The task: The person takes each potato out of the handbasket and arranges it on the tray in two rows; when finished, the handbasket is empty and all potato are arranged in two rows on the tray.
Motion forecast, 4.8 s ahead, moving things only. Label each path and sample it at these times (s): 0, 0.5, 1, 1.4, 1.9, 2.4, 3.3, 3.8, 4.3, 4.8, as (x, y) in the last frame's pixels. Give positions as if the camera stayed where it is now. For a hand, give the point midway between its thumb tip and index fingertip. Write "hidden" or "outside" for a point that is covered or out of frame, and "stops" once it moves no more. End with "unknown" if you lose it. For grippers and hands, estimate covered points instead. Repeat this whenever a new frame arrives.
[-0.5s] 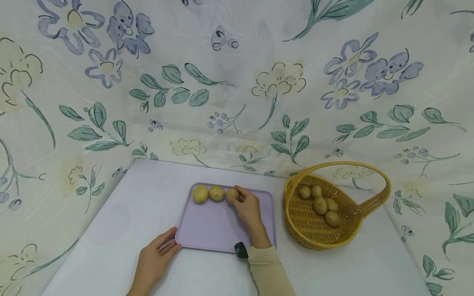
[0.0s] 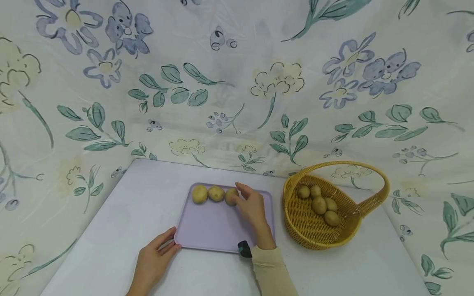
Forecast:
small round yellow potato: (332, 218) (332, 218) (332, 218) (332, 218) (332, 218) (332, 216) (321, 216) (321, 216) (319, 219) (320, 219)
right hand: (229, 190) (229, 206) (257, 215) (289, 213) (314, 199) (316, 206) (314, 209) (314, 211) (314, 215) (313, 218)

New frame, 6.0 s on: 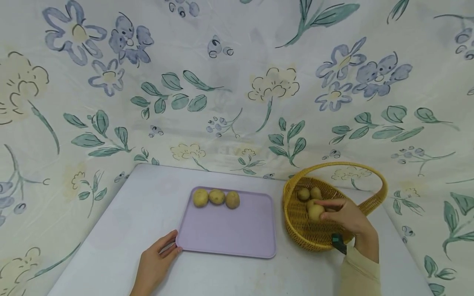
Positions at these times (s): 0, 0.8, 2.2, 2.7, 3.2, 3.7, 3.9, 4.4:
small round yellow potato: (316, 212) (295, 200) (263, 190) (254, 185) (251, 189) (248, 200) stops
right hand: (313, 210) (293, 198) (260, 188) (252, 183) (248, 186) (243, 196) stops

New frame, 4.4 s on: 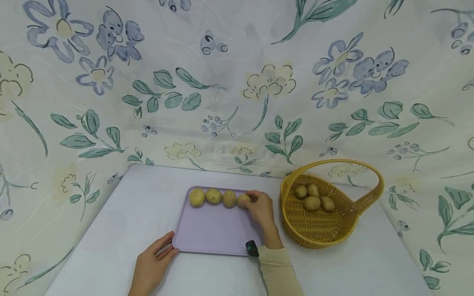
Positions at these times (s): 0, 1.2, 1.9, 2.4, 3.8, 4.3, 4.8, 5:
plump yellow potato: (312, 203) (312, 203) hidden hidden (302, 216) (309, 231) (307, 228) (308, 227)
right hand: (238, 197) (258, 199) (292, 202) (299, 196) (300, 199) (293, 216) (297, 222) (297, 223)

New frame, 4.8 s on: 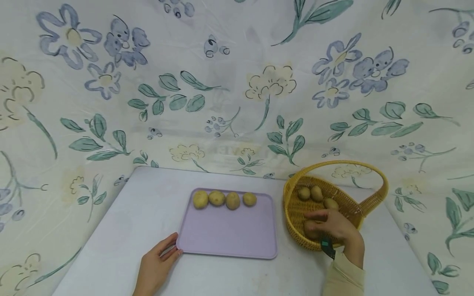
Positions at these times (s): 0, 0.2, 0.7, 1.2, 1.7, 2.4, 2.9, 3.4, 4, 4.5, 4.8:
plump yellow potato: (311, 228) (312, 227) (313, 222) (311, 221) (310, 214) (309, 208) (298, 208) (287, 207) (271, 207) (254, 207) (244, 206)
right hand: (301, 222) (301, 223) (302, 219) (301, 220) (300, 211) (301, 205) (290, 205) (279, 205) (261, 204) (246, 204) (235, 204)

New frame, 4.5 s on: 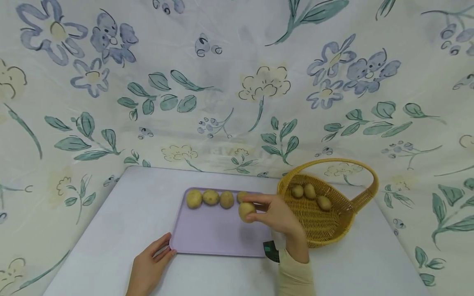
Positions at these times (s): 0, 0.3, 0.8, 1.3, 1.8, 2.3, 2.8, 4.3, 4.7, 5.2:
plump yellow potato: (247, 211) (236, 211) (216, 212) (203, 212) (195, 212) (190, 214) (188, 214) stops
right hand: (238, 209) (227, 208) (206, 210) (194, 211) (187, 209) (180, 210) (178, 212) (179, 212) (181, 209) (186, 201)

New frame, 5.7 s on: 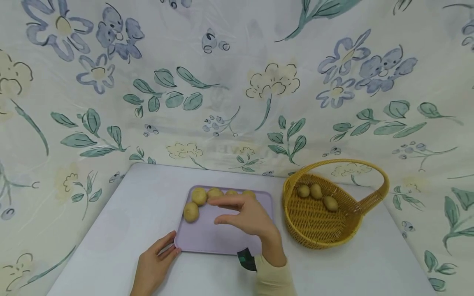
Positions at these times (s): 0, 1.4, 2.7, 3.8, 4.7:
oval yellow-brown potato: (330, 203) (330, 203) (330, 205) (310, 218) (308, 217)
right hand: (207, 213) (319, 200) (318, 201) (308, 206) (303, 212)

